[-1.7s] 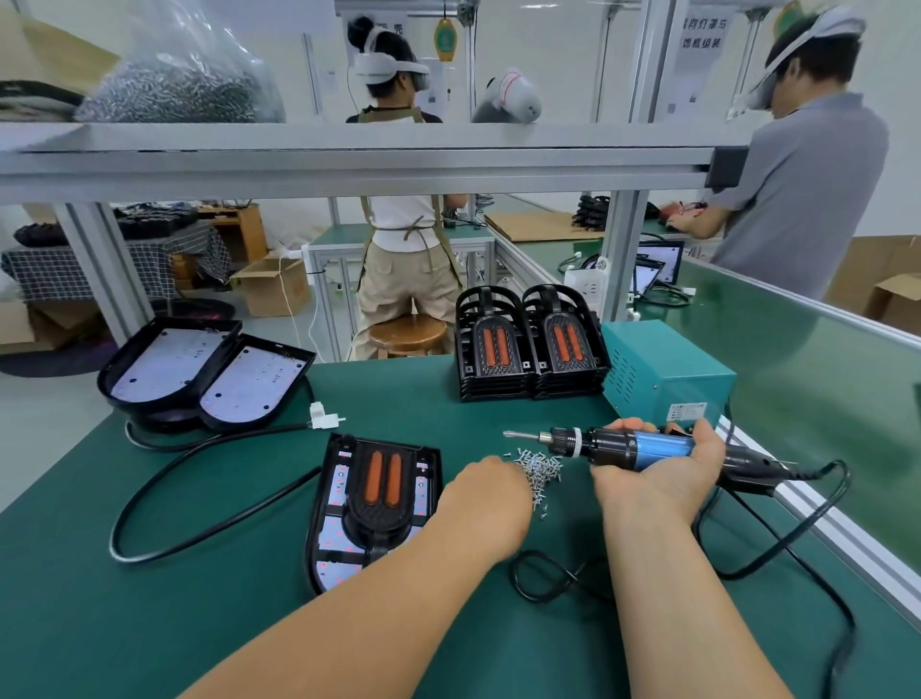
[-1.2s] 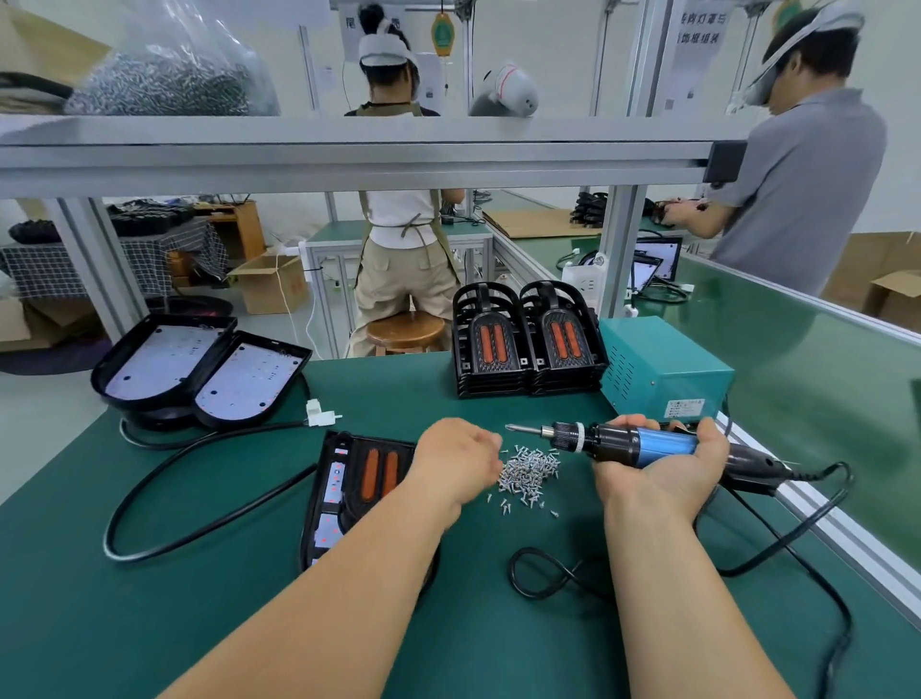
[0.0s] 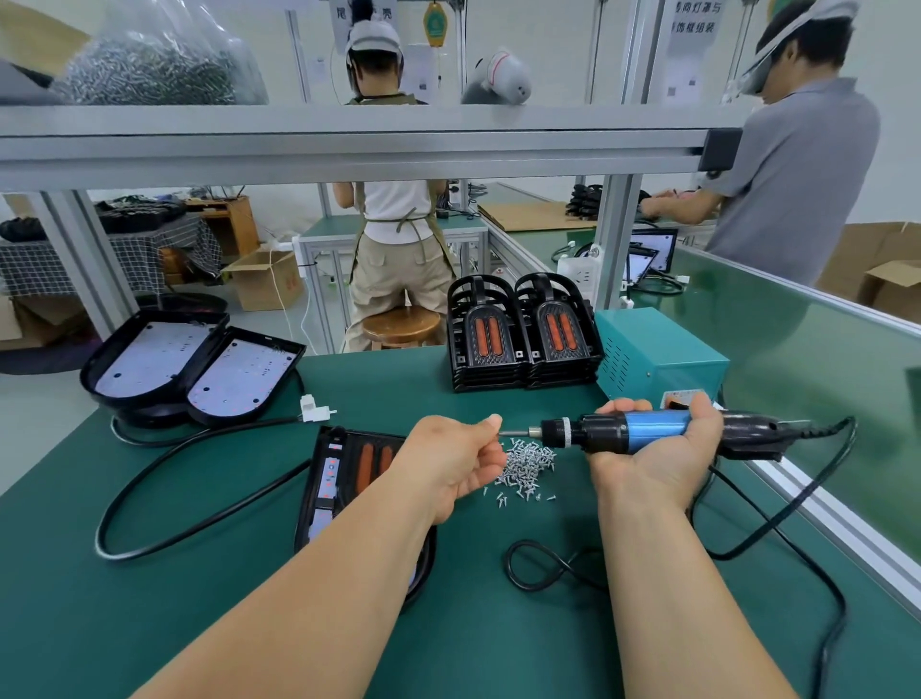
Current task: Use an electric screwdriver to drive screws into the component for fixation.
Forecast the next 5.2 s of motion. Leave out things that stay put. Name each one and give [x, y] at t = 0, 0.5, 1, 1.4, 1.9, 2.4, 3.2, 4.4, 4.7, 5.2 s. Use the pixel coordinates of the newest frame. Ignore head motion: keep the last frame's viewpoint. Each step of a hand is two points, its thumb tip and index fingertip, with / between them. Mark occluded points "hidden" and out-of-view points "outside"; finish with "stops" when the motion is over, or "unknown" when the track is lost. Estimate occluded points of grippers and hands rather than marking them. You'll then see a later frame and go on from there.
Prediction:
blue and black electric screwdriver: [658, 431] [661, 430] [613, 416] [512, 372] [453, 351] [428, 344] [486, 346] [507, 346] stops
black lamp assembly with orange strips and cable: [353, 493] [353, 493] [331, 524] [324, 519] [334, 510] [345, 510] [353, 512] [377, 518] stops
small silver screw: [498, 434] [492, 430] [448, 440] [357, 437] [341, 437] [335, 437] [352, 438] [365, 426] stops
left hand: [497, 417]/[495, 440] [430, 356]/[386, 356] [364, 496]/[365, 495] [365, 504]/[368, 478] [373, 496]/[374, 468] [372, 497]/[373, 465] [333, 450]/[324, 401] [363, 427]/[360, 436] stops
right hand: [684, 385]/[665, 404] [691, 385]/[664, 401] [626, 369]/[612, 383] [518, 320]/[508, 346] [440, 303]/[455, 313] [410, 293]/[426, 304] [483, 292]/[481, 316] [510, 294]/[500, 321] stops

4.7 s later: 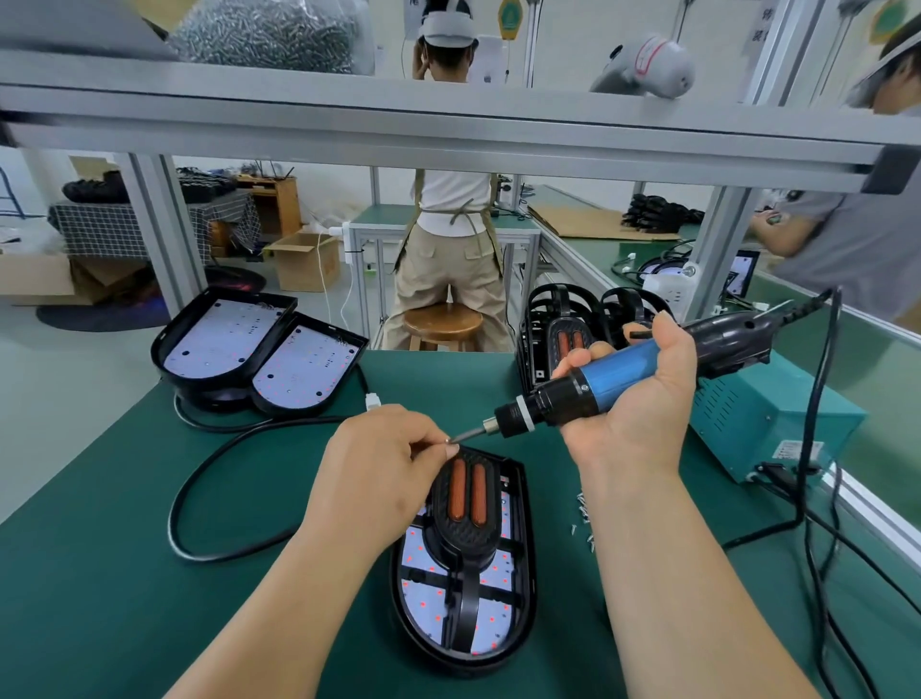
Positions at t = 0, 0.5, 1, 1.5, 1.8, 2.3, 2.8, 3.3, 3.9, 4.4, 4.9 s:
blue and black electric screwdriver: [627, 372] [628, 373] [631, 367] [628, 360] [620, 366] [544, 375] [547, 369] [534, 369] [522, 375] [522, 374] [543, 382]
small silver screw: [452, 441] [452, 442] [453, 442] [457, 449] [451, 433] [429, 452] [425, 452] [421, 456] [416, 458] hidden hidden
left hand: [450, 441]/[447, 455] [450, 445]/[447, 456] [455, 445]/[450, 458] [459, 453]/[459, 458] [409, 449]/[385, 424] [451, 529]/[450, 515] [451, 525]/[459, 493] stops
right hand: [644, 313]/[622, 339] [646, 314]/[624, 339] [648, 305]/[627, 326] [645, 303]/[622, 309] [632, 310]/[623, 317] [541, 320]/[543, 330] [550, 307]/[555, 318] [537, 304]/[543, 324] [526, 314]/[534, 332] [524, 313]/[532, 337] [548, 318]/[558, 330]

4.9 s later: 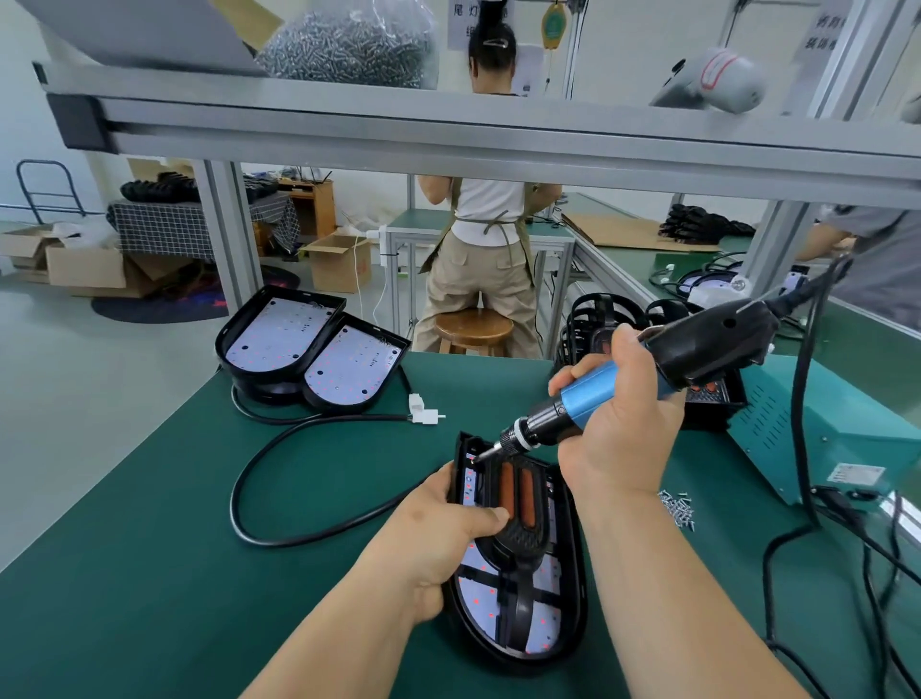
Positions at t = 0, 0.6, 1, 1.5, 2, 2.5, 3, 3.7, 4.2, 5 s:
blue and black electric screwdriver: [602, 391] [796, 491] [816, 508] [832, 511] [824, 499] [822, 495] [828, 497] [753, 469] [740, 472] [716, 487]
black lamp assembly with orange strips and cable: [517, 551] [526, 549] [526, 549] [526, 549] [526, 549] [526, 549] [526, 549] [532, 532] [532, 524] [519, 526]
small silver screw: hidden hidden hidden hidden [618, 468] [622, 474] [610, 470] [576, 551] [578, 564] [590, 593]
left hand: [498, 526]/[501, 492] [489, 464]/[455, 415] [601, 522]/[596, 530] [597, 506]/[614, 500] [603, 462]/[624, 466] [609, 467]/[624, 473] [496, 503]/[428, 440] [568, 601]/[507, 465] [560, 589]/[474, 445] [560, 583]/[475, 462]
right hand: [608, 327]/[619, 340] [837, 437]/[811, 461] [859, 456]/[825, 478] [874, 460]/[835, 480] [867, 447]/[827, 463] [866, 444]/[829, 460] [874, 443]/[836, 459] [762, 407]/[749, 432] [753, 413]/[732, 428] [698, 433]/[695, 422]

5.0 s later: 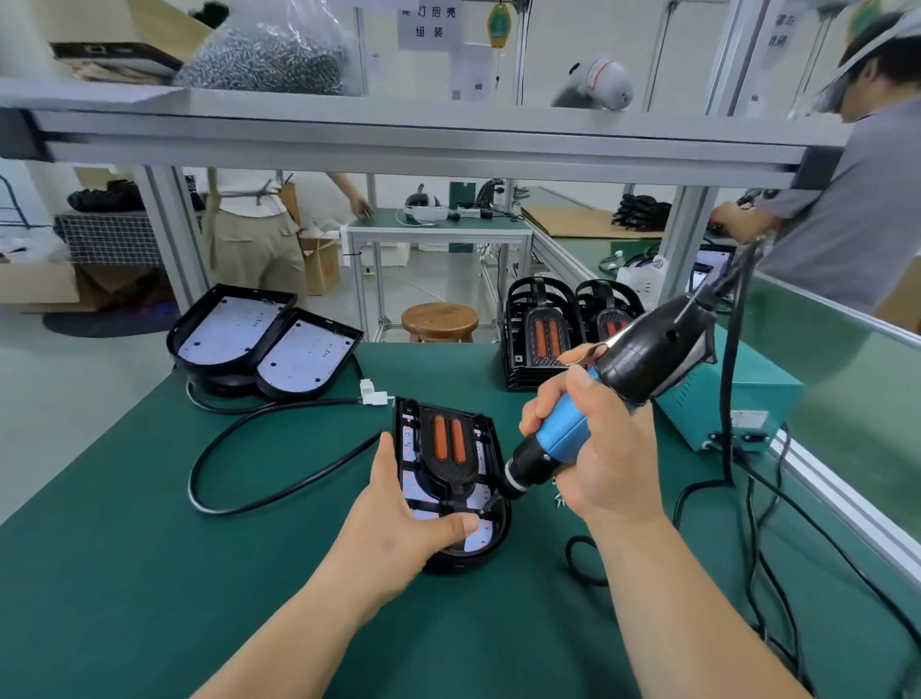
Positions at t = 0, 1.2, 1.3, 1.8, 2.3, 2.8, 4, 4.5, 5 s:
blue and black electric screwdriver: [580, 418] [588, 426] [588, 425] [594, 424] [667, 413] [717, 449] [728, 453] [728, 447] [725, 444]
black lamp assembly with orange strips and cable: [450, 481] [452, 483] [452, 483] [454, 484] [466, 486] [491, 473] stops
left hand: [480, 522]/[413, 430] [479, 521]/[417, 434] [480, 521]/[415, 434] [480, 523]/[425, 437] [487, 530]/[424, 419] [553, 484]/[545, 486] [551, 444]/[568, 438] [548, 432]/[547, 426] [542, 424]/[541, 418]
right hand: [564, 376]/[565, 368] [576, 378]/[581, 387] [576, 380]/[581, 388] [582, 373]/[585, 386] [685, 354]/[675, 370] [756, 400]/[726, 421] [757, 413]/[732, 426] [765, 406]/[738, 417] [764, 399]/[733, 412]

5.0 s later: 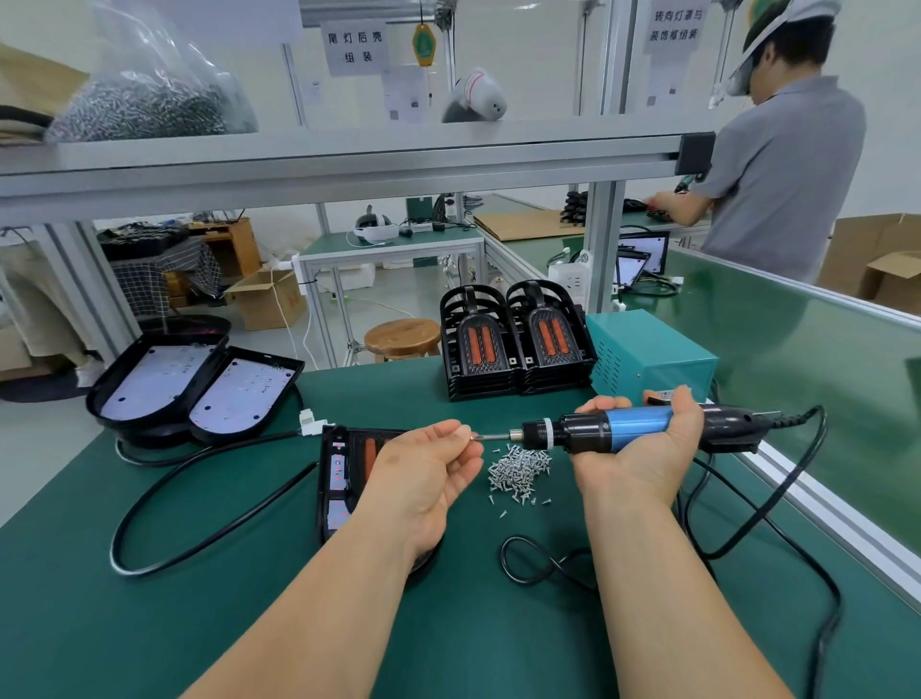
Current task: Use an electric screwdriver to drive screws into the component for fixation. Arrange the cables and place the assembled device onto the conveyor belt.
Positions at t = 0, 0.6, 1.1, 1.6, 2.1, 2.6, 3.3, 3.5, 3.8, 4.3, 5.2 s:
blue and black electric screwdriver: [640, 428] [637, 420] [608, 416] [444, 419] [425, 424] [327, 436] [328, 434] [331, 434] [340, 437] [414, 436] [592, 504]
black lamp assembly with orange strips and cable: [357, 493] [357, 493] [357, 493] [351, 490] [359, 490] [370, 491] [381, 492] [384, 491] [387, 490] [395, 489] [401, 486]
small silver screw: [475, 437] [477, 447] [447, 453] [359, 504] [351, 511] hidden hidden hidden hidden hidden hidden
left hand: [467, 433]/[465, 427] [472, 437]/[470, 440] [365, 496]/[315, 484] [407, 527]/[384, 460] [410, 526]/[387, 459] [407, 528]/[388, 460] [408, 529]/[387, 460] [407, 528]/[386, 460] [406, 527]/[386, 462] [407, 527]/[387, 465] [409, 523]/[376, 470]
right hand: [668, 380]/[644, 396] [666, 372]/[642, 388] [644, 365]/[618, 382] [497, 361]/[497, 375] [483, 364]/[484, 377] [419, 384]/[421, 378] [414, 373]/[418, 389] [414, 376]/[422, 393] [420, 376]/[425, 396] [468, 379]/[472, 386] [587, 454]/[594, 466]

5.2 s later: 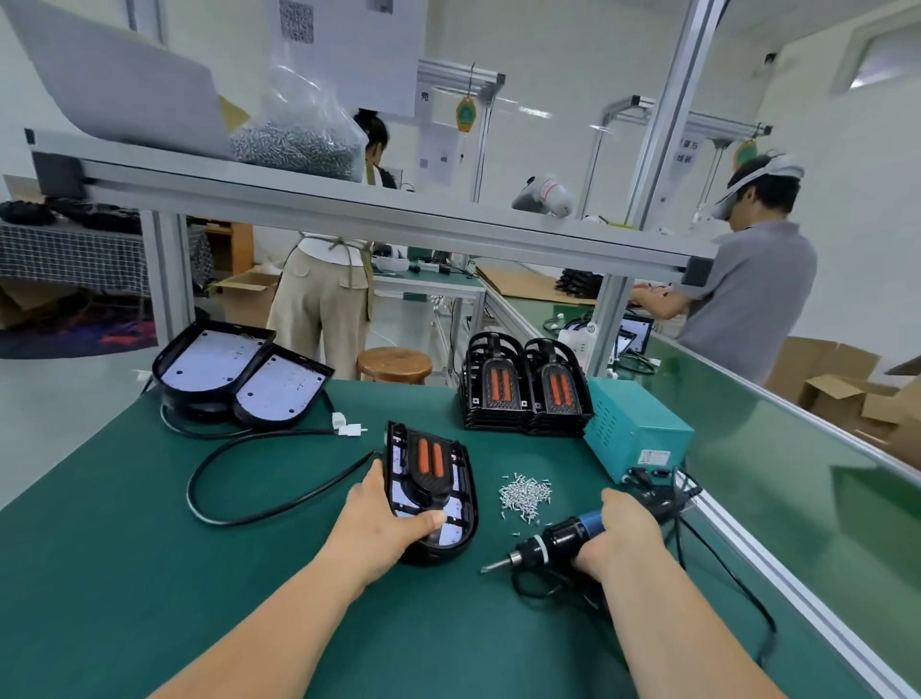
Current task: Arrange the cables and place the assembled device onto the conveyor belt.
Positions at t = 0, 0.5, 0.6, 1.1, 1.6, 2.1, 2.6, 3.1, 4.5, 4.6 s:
blue and black electric screwdriver: [602, 522] [619, 519] [618, 521] [615, 535] stops
black lamp assembly with orange strips and cable: [430, 490] [432, 490] [432, 490] [432, 490] [429, 489] [415, 493] [351, 462] [350, 454] outside outside
left hand: [446, 518]/[416, 471] [294, 457]/[244, 445] [292, 464]/[233, 451] [233, 472]/[214, 447] [244, 462]/[263, 465] [405, 452]/[401, 471] [345, 416]/[361, 426] [327, 411]/[336, 406] [918, 534]/outside [897, 524]/[915, 513]
right hand: [587, 489]/[591, 500] [574, 524]/[591, 531] unknown

